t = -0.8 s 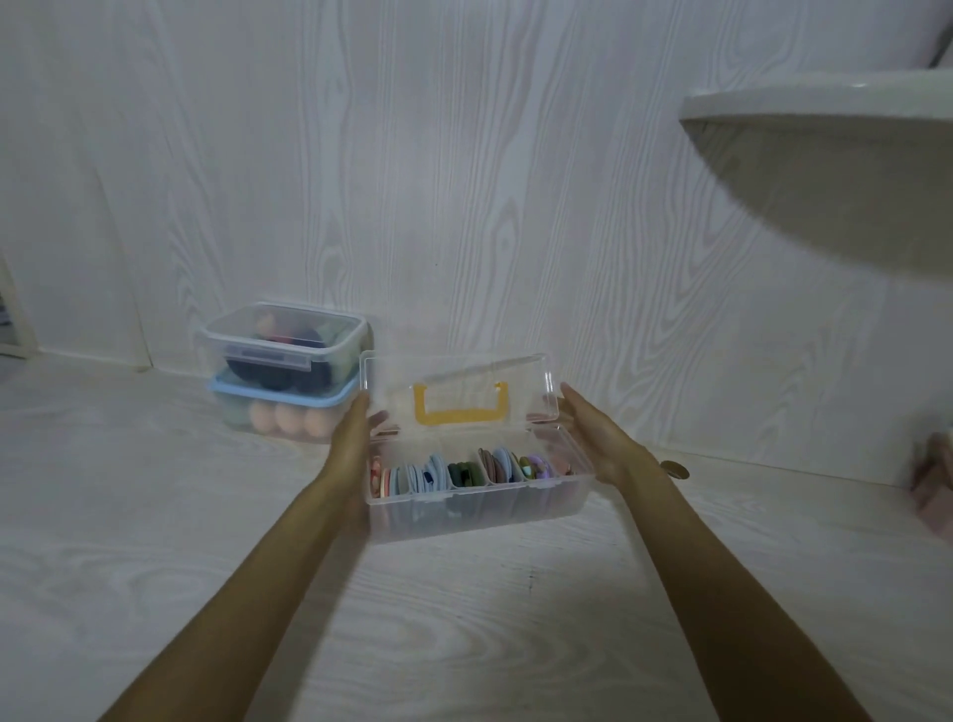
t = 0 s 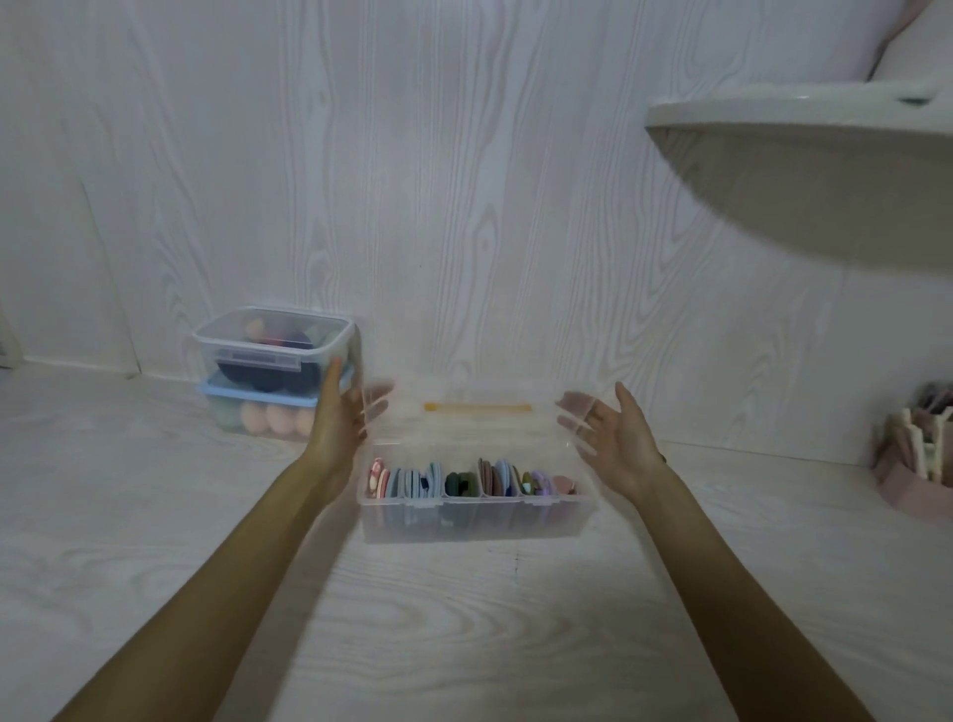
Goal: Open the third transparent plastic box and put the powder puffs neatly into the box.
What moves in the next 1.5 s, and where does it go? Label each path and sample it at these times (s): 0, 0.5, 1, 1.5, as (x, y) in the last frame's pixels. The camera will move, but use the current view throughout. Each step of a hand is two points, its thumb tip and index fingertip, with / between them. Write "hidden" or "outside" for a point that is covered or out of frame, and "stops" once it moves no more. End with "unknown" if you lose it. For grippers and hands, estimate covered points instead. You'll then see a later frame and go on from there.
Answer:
left hand: (343, 357)/(400, 378) (441, 525)/(459, 463) (442, 511)/(460, 467) (386, 508)/(361, 532)
right hand: (611, 382)/(559, 397) (525, 546)/(506, 453) (516, 527)/(507, 454) (575, 471)/(551, 487)

